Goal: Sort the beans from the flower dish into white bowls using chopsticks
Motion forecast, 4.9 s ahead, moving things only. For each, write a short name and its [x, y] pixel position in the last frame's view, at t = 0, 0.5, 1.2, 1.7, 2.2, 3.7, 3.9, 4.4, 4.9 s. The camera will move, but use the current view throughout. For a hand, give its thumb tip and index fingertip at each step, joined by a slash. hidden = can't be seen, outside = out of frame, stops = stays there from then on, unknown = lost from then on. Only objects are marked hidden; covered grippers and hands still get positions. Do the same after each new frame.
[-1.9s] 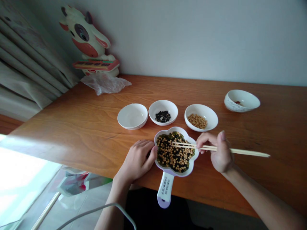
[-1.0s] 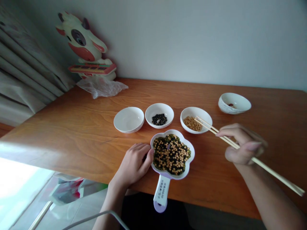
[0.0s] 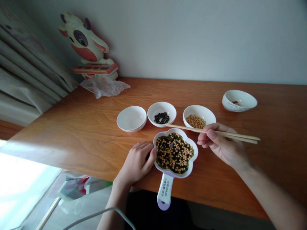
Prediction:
pair of wooden chopsticks: [213, 133] [222, 134] [214, 139] [217, 146] [218, 147] [240, 154] [245, 153] [245, 144] [225, 150]
yellow soybean: hidden hidden hidden hidden hidden [182, 126] [194, 115] hidden hidden
right hand: [208, 133]/[204, 132] [224, 124]/[205, 135] [208, 131]/[197, 142] [212, 133]/[200, 150] [217, 135]/[199, 152] [260, 152]/[215, 149] [254, 152]/[218, 139] [283, 138]/[226, 141] [226, 138]/[204, 154]

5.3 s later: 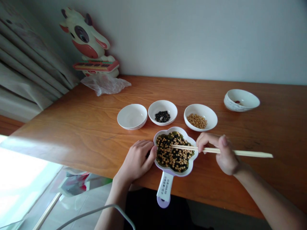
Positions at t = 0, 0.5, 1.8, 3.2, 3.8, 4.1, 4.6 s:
pair of wooden chopsticks: [222, 151] [221, 153] [222, 154] [250, 146] [213, 161] [215, 161] [210, 166]
right hand: [224, 139]/[202, 155] [220, 142]/[202, 156] [225, 143]/[202, 158] [276, 140]/[225, 138] [215, 152]/[195, 166] [217, 152]/[196, 164] [210, 159]/[192, 167]

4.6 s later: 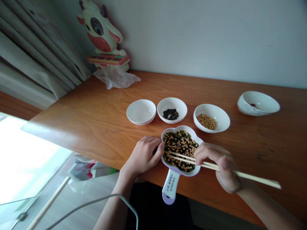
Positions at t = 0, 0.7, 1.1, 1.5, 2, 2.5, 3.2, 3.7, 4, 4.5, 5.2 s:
pair of wooden chopsticks: [221, 169] [216, 167] [218, 167] [224, 169] [249, 146] [265, 137] [259, 133] [257, 133] [258, 144] [236, 153] [227, 151]
right hand: [221, 162]/[199, 168] [217, 161]/[197, 167] [216, 160]/[197, 168] [220, 155]/[202, 168] [272, 130]/[238, 145] [296, 127]/[260, 133] [272, 126]/[254, 130] [275, 123]/[254, 132] [278, 129]/[242, 140] [243, 140]/[213, 150] [233, 138]/[208, 148]

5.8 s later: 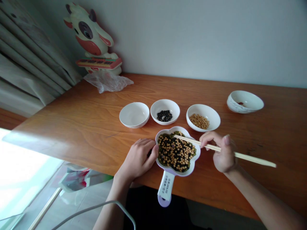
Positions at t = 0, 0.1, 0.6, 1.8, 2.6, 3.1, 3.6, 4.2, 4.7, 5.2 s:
pair of wooden chopsticks: [224, 151] [225, 151] [221, 150] [224, 151] [252, 149] [219, 152] [218, 151] [226, 151] [248, 155] [268, 145]
yellow soybean: hidden hidden hidden hidden hidden hidden hidden hidden [189, 123] [205, 114]
right hand: [229, 138]/[203, 149] [230, 138]/[204, 149] [221, 137]/[200, 148] [227, 138]/[203, 149] [273, 142]/[227, 135] [218, 140]/[199, 150] [223, 140]/[201, 149] [231, 137]/[205, 149] [269, 151]/[221, 145] [288, 137]/[234, 134]

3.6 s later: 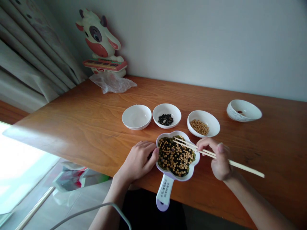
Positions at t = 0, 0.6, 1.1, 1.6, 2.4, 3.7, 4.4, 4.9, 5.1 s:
pair of wooden chopsticks: [217, 157] [224, 157] [246, 163] [265, 154] [232, 131] [226, 129] [219, 128] stops
yellow soybean: hidden hidden [189, 128] [205, 120] hidden hidden hidden hidden hidden
right hand: [222, 147]/[200, 154] [230, 145]/[204, 155] [265, 160]/[220, 152] [283, 148]/[233, 142] [204, 122]/[210, 139] [205, 123]/[201, 139] [202, 121]/[200, 138] [200, 122]/[200, 140] [200, 123]/[201, 139]

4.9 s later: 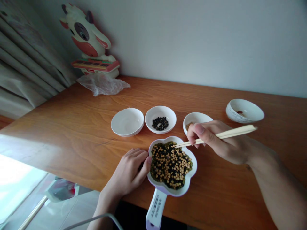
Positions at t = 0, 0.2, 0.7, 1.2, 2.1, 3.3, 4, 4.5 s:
pair of wooden chopsticks: [216, 137] [217, 138] [215, 141] [215, 141] [220, 141] [216, 136] [201, 134] [198, 133]
right hand: [195, 129]/[196, 148] [195, 131]/[197, 148] [193, 133]/[195, 149] [193, 133]/[194, 149] [196, 130]/[196, 149] [185, 125]/[195, 146] [176, 130]/[188, 146] [177, 129]/[188, 144]

